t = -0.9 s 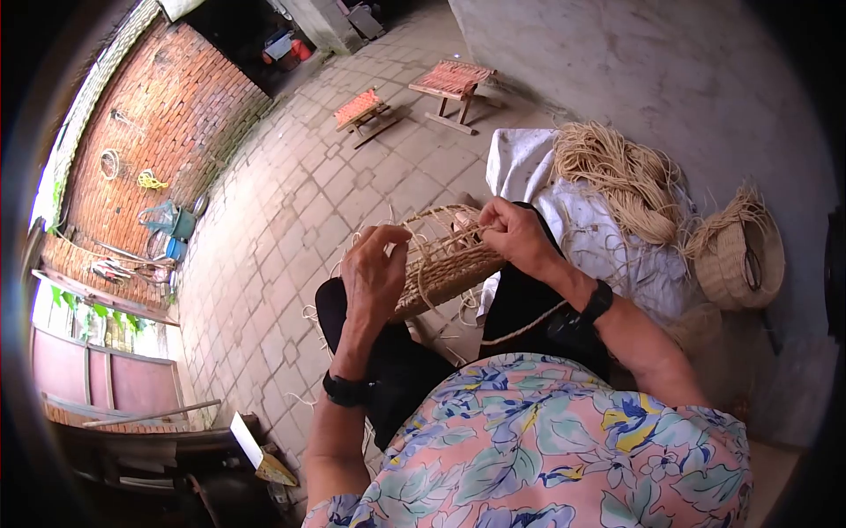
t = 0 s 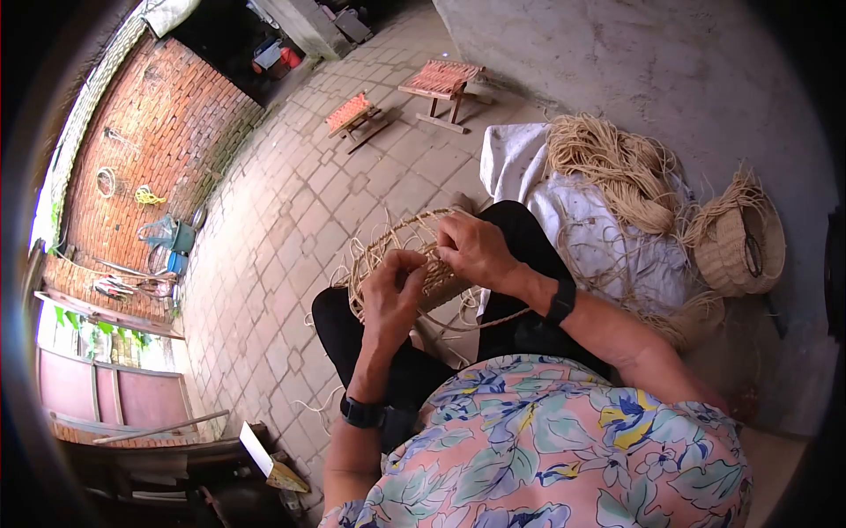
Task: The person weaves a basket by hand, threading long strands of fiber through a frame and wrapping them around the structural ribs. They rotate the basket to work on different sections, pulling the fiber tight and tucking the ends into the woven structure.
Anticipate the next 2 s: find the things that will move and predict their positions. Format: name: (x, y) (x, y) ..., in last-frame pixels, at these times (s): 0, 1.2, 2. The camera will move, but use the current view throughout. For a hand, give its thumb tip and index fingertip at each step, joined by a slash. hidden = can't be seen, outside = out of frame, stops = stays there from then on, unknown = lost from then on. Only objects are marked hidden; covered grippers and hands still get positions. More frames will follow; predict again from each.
left hand: (422, 271)/(421, 262) (416, 274)/(419, 268) (380, 307)/(384, 292)
right hand: (440, 248)/(449, 241) (447, 260)/(447, 237) (475, 241)/(476, 234)

